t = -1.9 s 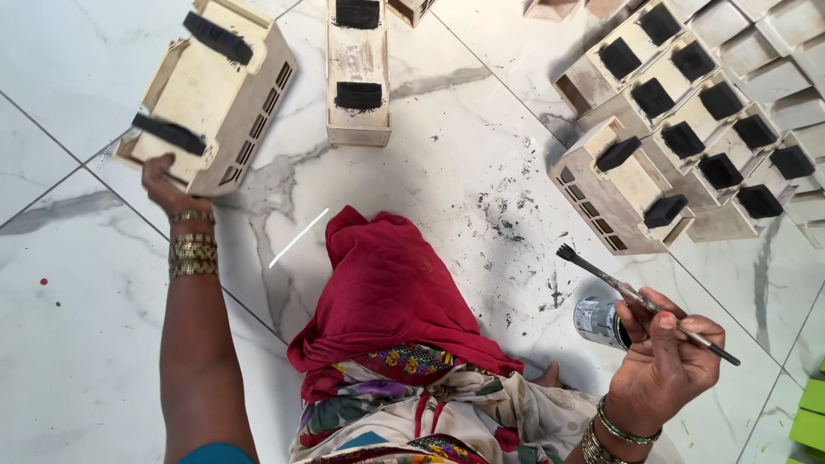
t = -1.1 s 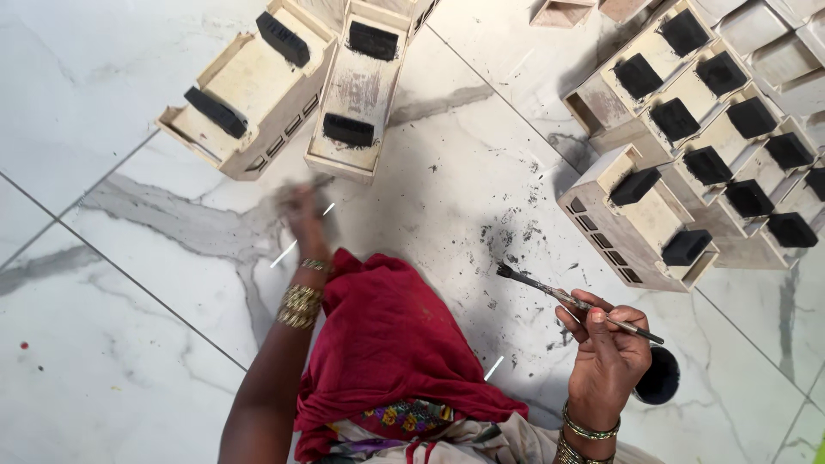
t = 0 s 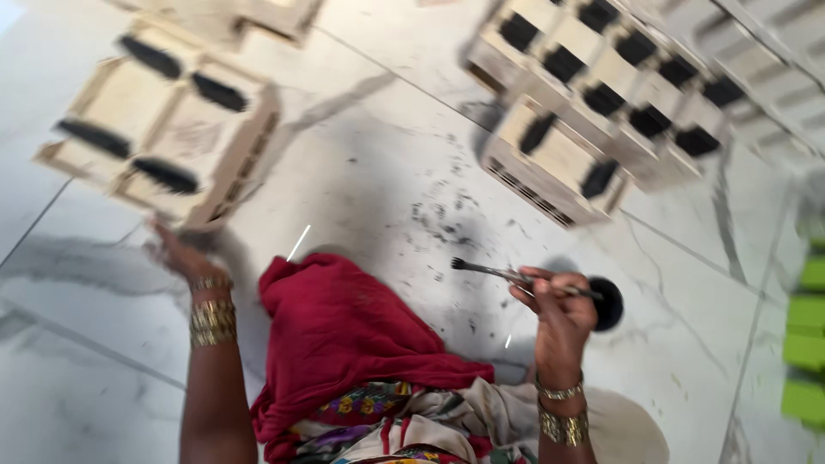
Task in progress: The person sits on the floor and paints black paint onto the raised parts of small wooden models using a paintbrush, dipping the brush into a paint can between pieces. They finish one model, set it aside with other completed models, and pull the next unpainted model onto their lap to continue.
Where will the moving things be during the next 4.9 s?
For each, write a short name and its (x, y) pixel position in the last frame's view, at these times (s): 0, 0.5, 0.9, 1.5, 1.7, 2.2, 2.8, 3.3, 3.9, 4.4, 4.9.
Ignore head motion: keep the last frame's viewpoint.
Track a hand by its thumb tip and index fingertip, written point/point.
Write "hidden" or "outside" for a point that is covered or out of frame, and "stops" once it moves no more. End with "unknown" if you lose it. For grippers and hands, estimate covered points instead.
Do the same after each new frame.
paintbrush with black tip: (526, 278) (554, 297) (580, 299) (581, 295) (540, 299) (536, 299) (556, 308) (481, 256) (465, 264) (543, 219) (546, 213)
wooden bus model with black wheels: (557, 161) (557, 161) (543, 165) (464, 234) (464, 231) (472, 231) (467, 223) (443, 231) (443, 235) (454, 230) (462, 232)
left hand: (162, 220)/(154, 228) (495, 197)/(478, 188) (551, 177)/(516, 183) (425, 220)/(421, 217) (408, 235)/(408, 240) (423, 249)/(425, 244) (420, 240)/(415, 242) (356, 223)/(374, 228) (359, 224)/(380, 234) (376, 216)/(393, 225) (386, 218)/(401, 227)
right hand: (545, 281)/(554, 281) (577, 306)/(585, 306) (601, 308)/(607, 308) (593, 304)/(605, 307) (551, 303)/(563, 306) (538, 299)/(549, 301) (564, 311)/(577, 313) (487, 257)/(491, 261) (471, 263)/(479, 265) (541, 224)/(547, 228) (550, 216)/(557, 221)

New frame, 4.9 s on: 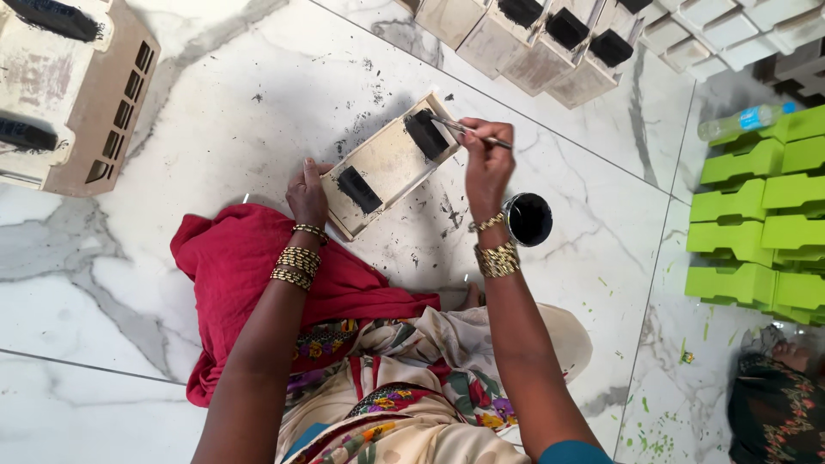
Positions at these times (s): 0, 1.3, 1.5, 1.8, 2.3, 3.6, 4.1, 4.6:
paintbrush with black tip: (469, 131) (502, 211) (495, 212) (480, 209) (498, 220) (468, 218) (503, 222) (404, 159)
wooden bus model with black wheels: (391, 165) (291, 95) (187, 90) (141, 89) (119, 78) stops
wooden bus model with black wheels: hidden outside outside outside outside (388, 16) (409, 168) (396, 162)
left hand: (307, 159)/(327, 168) (298, 163)/(195, 94) (213, 149)/(73, 104) (208, 164)/(111, 124) (242, 129)/(191, 72) (370, 100)/(352, 87) (330, 179)/(330, 172) (333, 160)/(333, 160)
right hand: (473, 134)/(481, 138) (508, 212)/(518, 214) (500, 214)/(509, 215) (485, 211)/(495, 213) (503, 223)/(511, 225) (480, 223)/(488, 223) (513, 225)/(523, 225) (407, 168)/(409, 170)

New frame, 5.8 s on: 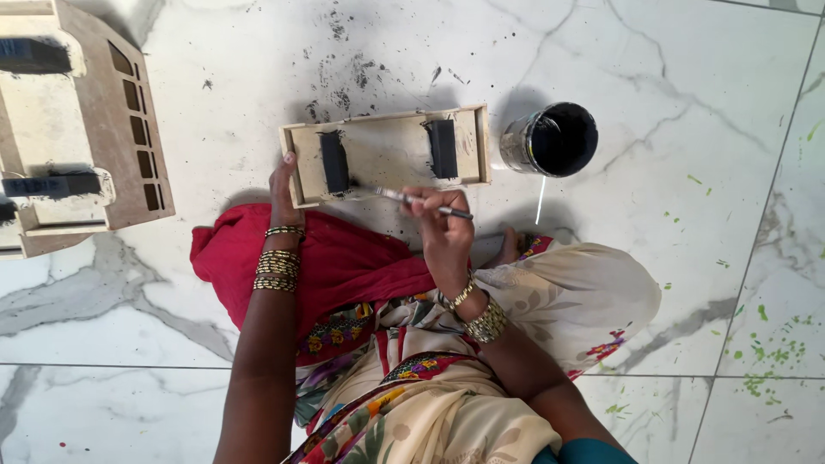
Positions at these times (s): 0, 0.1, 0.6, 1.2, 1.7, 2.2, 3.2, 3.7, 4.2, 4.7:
paintbrush with black tip: (412, 200) (411, 173) (428, 174) (498, 229) (447, 251) (485, 247) (520, 229) (466, 202) (540, 138) (545, 145)
wooden bus model with black wheels: (387, 156) (386, 156) (390, 144) (379, 179) (398, 187) (393, 183) (334, 115) (132, 97) (124, 106) (131, 111)
left hand: (288, 154)/(304, 147) (288, 154)/(303, 147) (284, 127)/(306, 120) (366, 118)/(348, 89) (404, 141)/(358, 107) (387, 139)/(349, 104) (277, 118)/(275, 109) (170, 159)/(161, 166) (138, 185)/(139, 175) (236, 99)/(171, 110)
right hand: (416, 198)/(425, 198) (415, 180)/(423, 180) (438, 182)/(449, 181) (503, 224)/(502, 235) (476, 275)/(448, 281) (490, 259)/(488, 277) (525, 229)/(539, 238) (477, 206)/(489, 213) (545, 143)/(550, 149) (546, 149)/(551, 154)

